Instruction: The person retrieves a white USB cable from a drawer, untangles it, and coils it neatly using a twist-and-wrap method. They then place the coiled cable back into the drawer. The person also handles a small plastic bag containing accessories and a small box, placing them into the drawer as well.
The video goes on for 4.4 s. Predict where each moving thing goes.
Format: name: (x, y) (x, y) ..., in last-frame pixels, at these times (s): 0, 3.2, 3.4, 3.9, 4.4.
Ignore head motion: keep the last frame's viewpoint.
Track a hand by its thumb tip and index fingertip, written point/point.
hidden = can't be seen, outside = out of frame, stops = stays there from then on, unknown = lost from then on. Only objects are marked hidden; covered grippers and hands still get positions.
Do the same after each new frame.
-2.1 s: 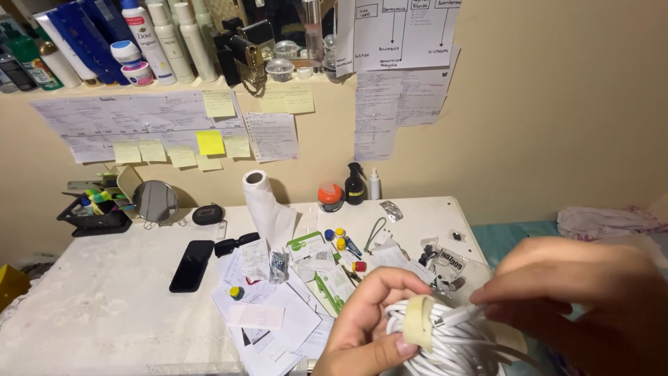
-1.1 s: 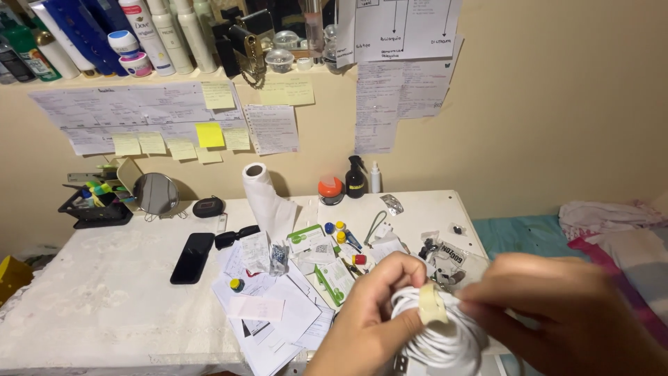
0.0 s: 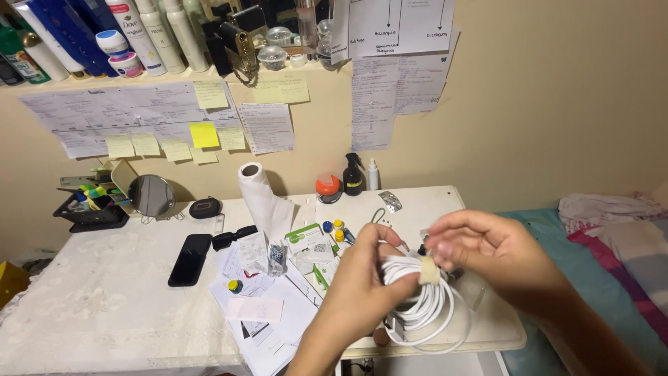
small plastic bag of black accessories: (429, 243) (429, 243) (429, 243) (429, 243) (432, 228)
left hand: (413, 278)/(400, 249) (371, 346)/(374, 338) (377, 313)/(377, 309) (395, 272)/(393, 261) (441, 237)/(431, 224)
right hand: (434, 258)/(428, 240) (439, 332)/(442, 325) (460, 303)/(463, 296) (431, 236)/(432, 220) (442, 216)/(446, 219)

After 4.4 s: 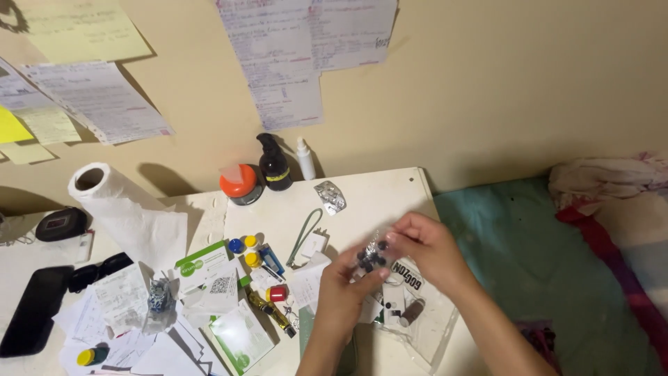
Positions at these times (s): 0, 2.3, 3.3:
tiny plastic bag of black pieces: (418, 235) (418, 235) (409, 248)
left hand: (384, 273)/(372, 248) outside (384, 283)/(378, 271)
right hand: (388, 236)/(394, 240) outside/(389, 361) (408, 253)/(420, 252)

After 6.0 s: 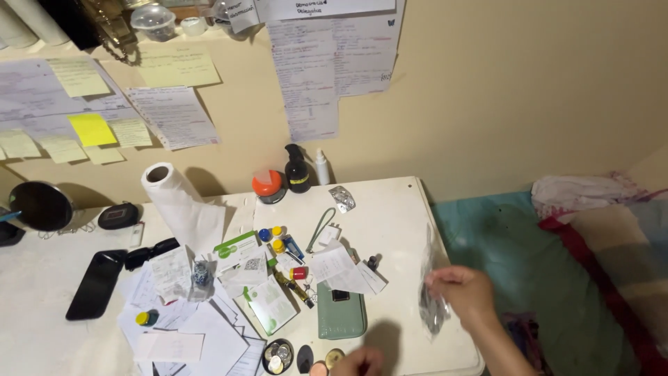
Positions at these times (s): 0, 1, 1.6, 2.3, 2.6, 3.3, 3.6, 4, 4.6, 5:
clear zip pouch with black lettering: (433, 292) (404, 320) (407, 312) (407, 325) (405, 311) (416, 327) stops
small white sewing kit case: hidden hidden hidden hidden (441, 303) (405, 313) (369, 336) (288, 353) (202, 358) (246, 320)
right hand: (427, 283)/(430, 277) (411, 332)/(411, 328) (417, 326)/(410, 327) (410, 327)/(406, 316) (445, 312)/(452, 298) (415, 298)/(399, 284) (362, 324)/(355, 303) (290, 357)/(288, 324) (231, 375)/(245, 337) (274, 352)/(282, 323)

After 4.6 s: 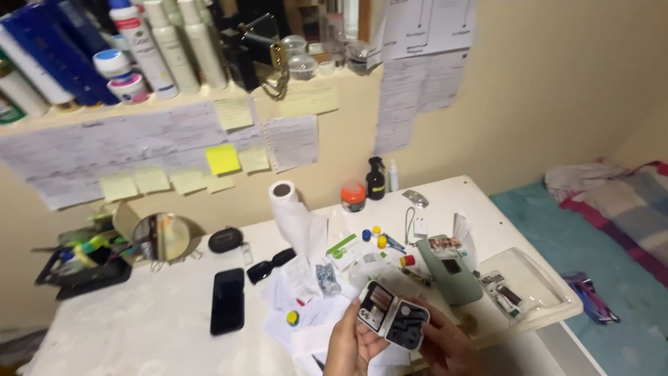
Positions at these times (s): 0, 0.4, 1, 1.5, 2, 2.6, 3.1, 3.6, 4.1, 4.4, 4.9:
small white sewing kit case: (392, 315) (382, 301) (384, 259) (382, 245) (382, 231) (380, 224) (381, 220) (381, 216) (382, 218) (382, 220) (379, 214)
small white-handled scissors: hidden hidden hidden (416, 252) (401, 241) (397, 242) (388, 234) (389, 232) (390, 236) (390, 241) (387, 230)
left hand: (360, 298)/(381, 300) (351, 282)/(380, 280) (357, 240)/(383, 242) (357, 231)/(381, 227) (355, 213)/(382, 215) (355, 206)/(379, 209) (353, 206)/(380, 205) (354, 198)/(371, 202) (354, 201)/(370, 202) (377, 211)/(380, 202) (385, 218)/(373, 198)
right hand: (422, 324)/(412, 298) (414, 324)/(405, 303) (419, 280)/(422, 285) (409, 256)/(422, 266) (401, 244)/(399, 233) (397, 252)/(397, 242) (387, 246)/(390, 242) (394, 242)/(394, 233) (391, 238)/(403, 231) (394, 241)/(403, 227) (391, 231)/(400, 217)

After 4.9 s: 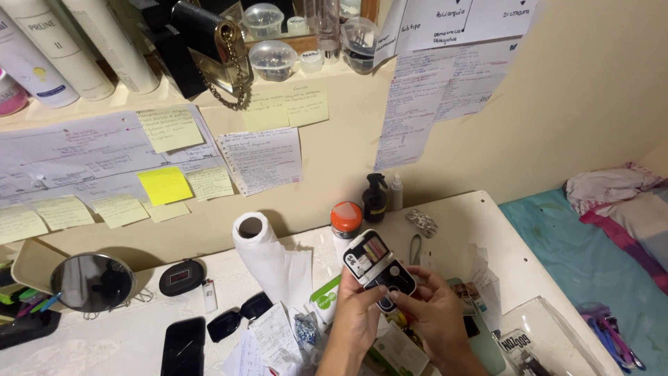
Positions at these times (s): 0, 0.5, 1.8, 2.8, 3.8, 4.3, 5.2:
clear zip pouch with black lettering: (540, 341) (540, 341) (540, 341) (540, 341) (547, 348) (471, 295) (369, 356)
small white sewing kit case: (379, 272) (387, 296) (390, 315) (587, 329) (546, 344) hidden hidden
small white-handled scissors: (388, 300) (395, 319) hidden hidden hidden hidden hidden
left hand: (387, 287)/(371, 249) (356, 266)/(378, 266) (394, 308)/(382, 300) (385, 317)/(379, 311) (382, 321)/(376, 315) (434, 289)/(439, 285) (368, 363)/(380, 343)
right hand: (394, 295)/(405, 270) (408, 309)/(406, 290) (406, 306)/(407, 297) (600, 328)/(606, 330) (554, 343)/(553, 331) (494, 335)/(463, 309) (367, 368)/(361, 365)

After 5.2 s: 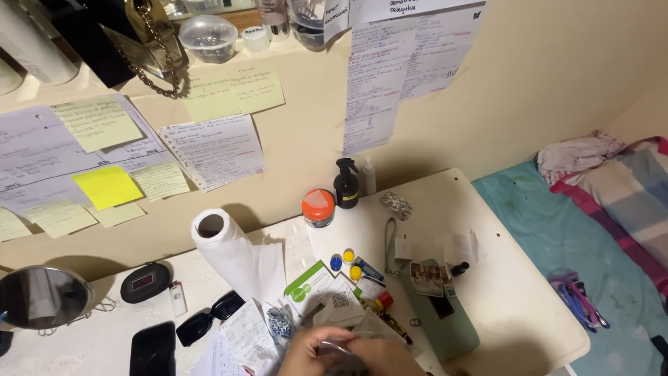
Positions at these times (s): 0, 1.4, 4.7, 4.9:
clear zip pouch with black lettering: (339, 357) (374, 297) hidden hidden
left hand: (344, 358)/(355, 337) (360, 319)/(362, 297) unknown
right hand: (342, 365)/(337, 360) (404, 284)/(402, 279) (420, 348)/(420, 338) (421, 343)/(421, 338)

